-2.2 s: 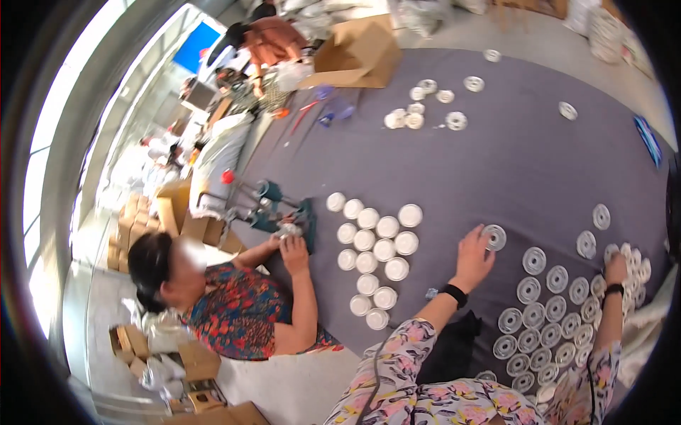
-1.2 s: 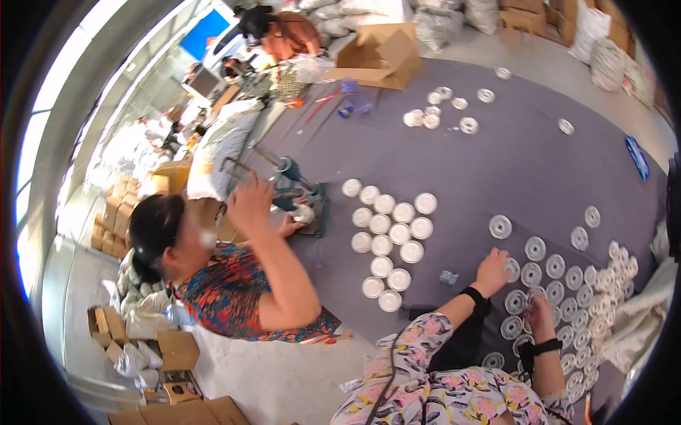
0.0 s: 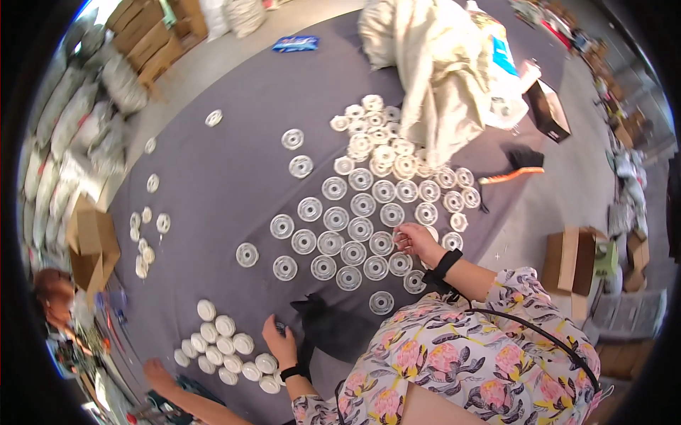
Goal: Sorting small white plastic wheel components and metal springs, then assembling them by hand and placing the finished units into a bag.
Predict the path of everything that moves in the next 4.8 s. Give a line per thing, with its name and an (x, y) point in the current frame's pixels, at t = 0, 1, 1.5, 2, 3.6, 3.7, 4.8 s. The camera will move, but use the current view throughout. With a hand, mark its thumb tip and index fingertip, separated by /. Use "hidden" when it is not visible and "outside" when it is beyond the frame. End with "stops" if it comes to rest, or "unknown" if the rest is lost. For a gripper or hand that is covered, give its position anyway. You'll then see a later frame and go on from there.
small bunch of metal springs: (281, 329) (323, 350) (369, 296) (376, 295) (392, 272) (395, 270) (478, 234)
cream woven sack: (436, 69) (447, 67) (446, 88) stops
white plastic wheel: hidden (396, 174) (393, 176) (389, 173) (475, 224) (476, 230) (481, 223)
left hand: (287, 329)/(273, 317) (303, 354)/(308, 348) (350, 300)/(344, 294) (361, 299)/(352, 295) (384, 276)/(375, 272) (389, 274)/(378, 270) (455, 250)/(449, 242)
right hand: (402, 227)/(397, 231) (444, 142)/(447, 129) (411, 180)/(403, 164) (407, 179)/(401, 167) (478, 208)/(473, 211) (479, 214)/(474, 217) (478, 240)/(467, 227)

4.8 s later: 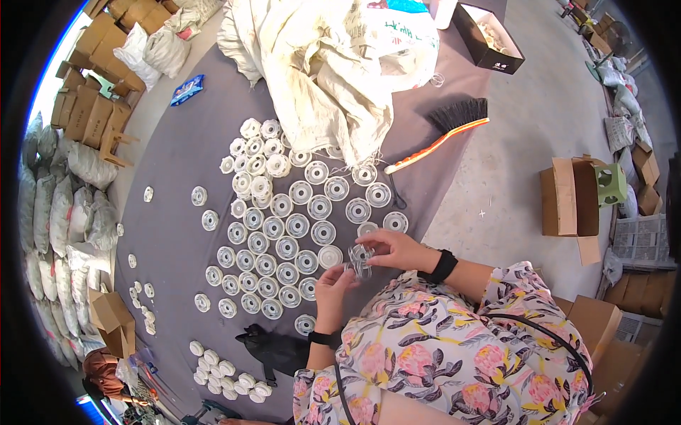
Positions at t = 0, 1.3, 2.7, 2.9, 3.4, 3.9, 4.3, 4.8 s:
small bunch of metal springs: (360, 260) (337, 260) (297, 205) (304, 223) (282, 246) hidden hidden hidden
left hand: (350, 274)/(346, 264) (340, 273)/(324, 258) (305, 202)/(292, 191) (316, 221)/(305, 210) (290, 241)/(285, 235) (288, 251)/(285, 247) (284, 259)/(284, 250) (283, 258)/(282, 250)
right hand: (370, 261)/(360, 244) (348, 249)/(341, 251) (355, 145)/(352, 130) (380, 98)/(394, 86) (420, 78)/(414, 75) (371, 53)/(374, 49) (361, 22)/(364, 19) (397, 25)/(402, 22)

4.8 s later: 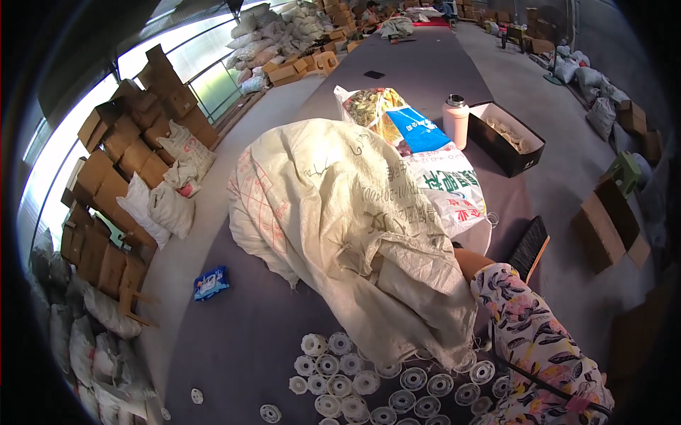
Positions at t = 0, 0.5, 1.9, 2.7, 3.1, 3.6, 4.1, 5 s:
tangled bunch of metal springs: hidden hidden hidden (471, 410) outside outside outside (453, 412)
white plastic wheel: hidden hidden hidden hidden hidden hidden outside (351, 413)
left hand: outside outside outside outside outside outside outside (368, 406)/(353, 395)
right hand: (438, 175)/(439, 168) (413, 191)/(413, 184) (442, 223)/(438, 235) (478, 410)/(475, 408) outside outside outside (455, 397)/(441, 411)

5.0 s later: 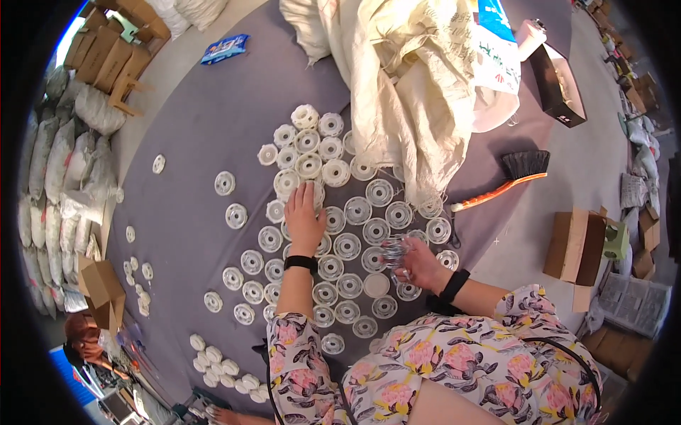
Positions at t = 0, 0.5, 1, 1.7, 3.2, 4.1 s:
tangled bunch of metal springs: (395, 255) (361, 252) (340, 248) (358, 270) (341, 233) (334, 261)
white plastic wheel: (310, 192) (266, 210) hidden hidden (241, 204) (240, 211)
left hand: (321, 208)/(313, 187) (268, 208)/(254, 205) (272, 225)/(257, 214) (335, 279)/(336, 276) (260, 217)/(241, 206) (328, 272)/(316, 246)
right hand: (404, 238)/(385, 246) (363, 232)/(356, 248) (342, 234)/(334, 248) (358, 272)/(354, 265) (338, 221)/(332, 222) (333, 246)/(326, 252)

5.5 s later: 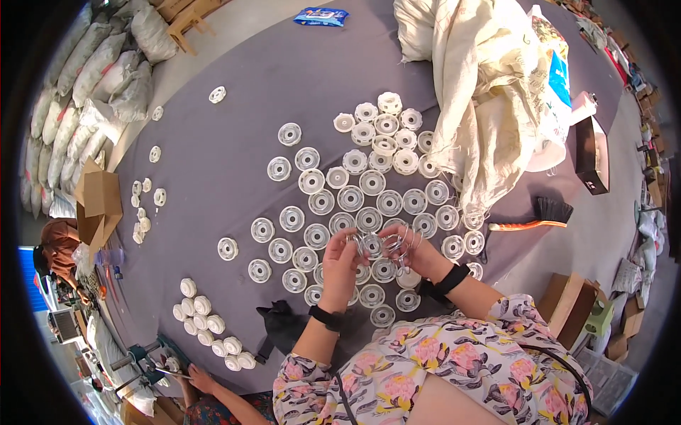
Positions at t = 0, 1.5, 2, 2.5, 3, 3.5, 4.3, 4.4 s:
tangled bunch of metal springs: (383, 244) (374, 274) (379, 270) (382, 265) (385, 259) (385, 241) (378, 251) (378, 252)
left hand: (348, 240)/(352, 231) (356, 282)/(343, 275) (351, 277)/(344, 255) (346, 266)/(361, 263) (369, 261)/(383, 275) (347, 248)/(363, 252) (355, 248)/(362, 279) (356, 249)/(362, 280)
right hand: (399, 227)/(382, 234) (377, 293)/(374, 256) (380, 275)/(381, 245) (380, 268)/(379, 247) (386, 251)/(380, 236) (381, 247)/(381, 222) (378, 250)/(372, 228) (377, 251)/(371, 230)

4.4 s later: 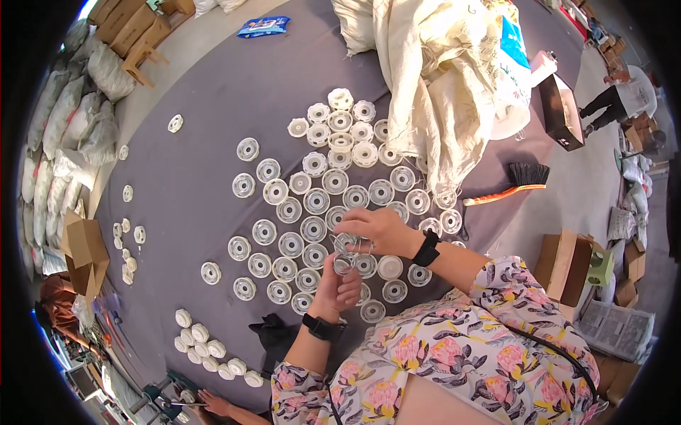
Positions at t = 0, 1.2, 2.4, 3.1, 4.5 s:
tangled bunch of metal springs: (351, 250) (349, 250) (374, 228) (367, 232) (378, 231)
white plastic wheel: (275, 191) (275, 191) (276, 190) (278, 193) (250, 205)
left hand: (330, 250)/(341, 281) (336, 265)/(349, 260) (280, 195)/(266, 193) (288, 195)/(269, 184) (310, 180)/(307, 152)
right hand: (348, 250)/(338, 230) (352, 245)/(342, 231) (372, 233)/(364, 217) (365, 236)/(359, 223) (374, 232)/(372, 223)

